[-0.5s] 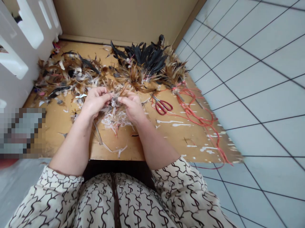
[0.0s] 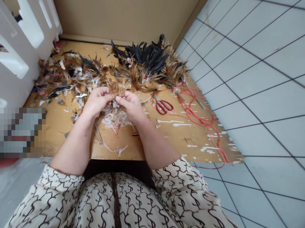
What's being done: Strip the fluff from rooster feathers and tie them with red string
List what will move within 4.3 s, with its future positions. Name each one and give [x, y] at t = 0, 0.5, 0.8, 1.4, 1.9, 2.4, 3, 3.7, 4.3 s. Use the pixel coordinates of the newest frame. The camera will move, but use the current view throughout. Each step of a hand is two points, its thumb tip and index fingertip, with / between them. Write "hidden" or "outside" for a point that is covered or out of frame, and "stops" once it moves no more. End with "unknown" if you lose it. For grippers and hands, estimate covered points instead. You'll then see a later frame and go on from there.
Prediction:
brown feather bunch with white fluff: [115, 95] [116, 96] [116, 95] [115, 95] [109, 99] [111, 97] [107, 98] [102, 100] [108, 98]
left hand: [117, 96]/[111, 98] [120, 96]/[112, 98] [119, 97]/[111, 99] [120, 95]/[111, 97] [111, 90]/[103, 93] [110, 93]/[104, 94] [106, 95]/[104, 92] unknown
right hand: [114, 95]/[118, 99] [113, 96]/[116, 98] [114, 98]/[115, 100] [112, 95]/[115, 99] [108, 101]/[115, 107] [111, 97]/[116, 102] [104, 102]/[107, 108] [97, 115]/[100, 119] [109, 95]/[114, 98]

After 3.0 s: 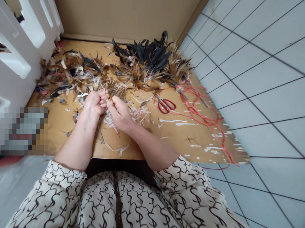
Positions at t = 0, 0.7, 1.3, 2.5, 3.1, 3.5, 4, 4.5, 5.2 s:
brown feather bunch with white fluff: [109, 98] [103, 99] [110, 98] [118, 99] [119, 99] [121, 99] [122, 98] [122, 89] [125, 94]
right hand: [106, 101]/[109, 107] [99, 115]/[101, 119] [111, 94]/[116, 98] [117, 91]/[125, 99] [117, 91]/[128, 99] [120, 93]/[128, 99] [122, 90]/[129, 96] [118, 99]/[121, 90] [120, 91]/[126, 98]

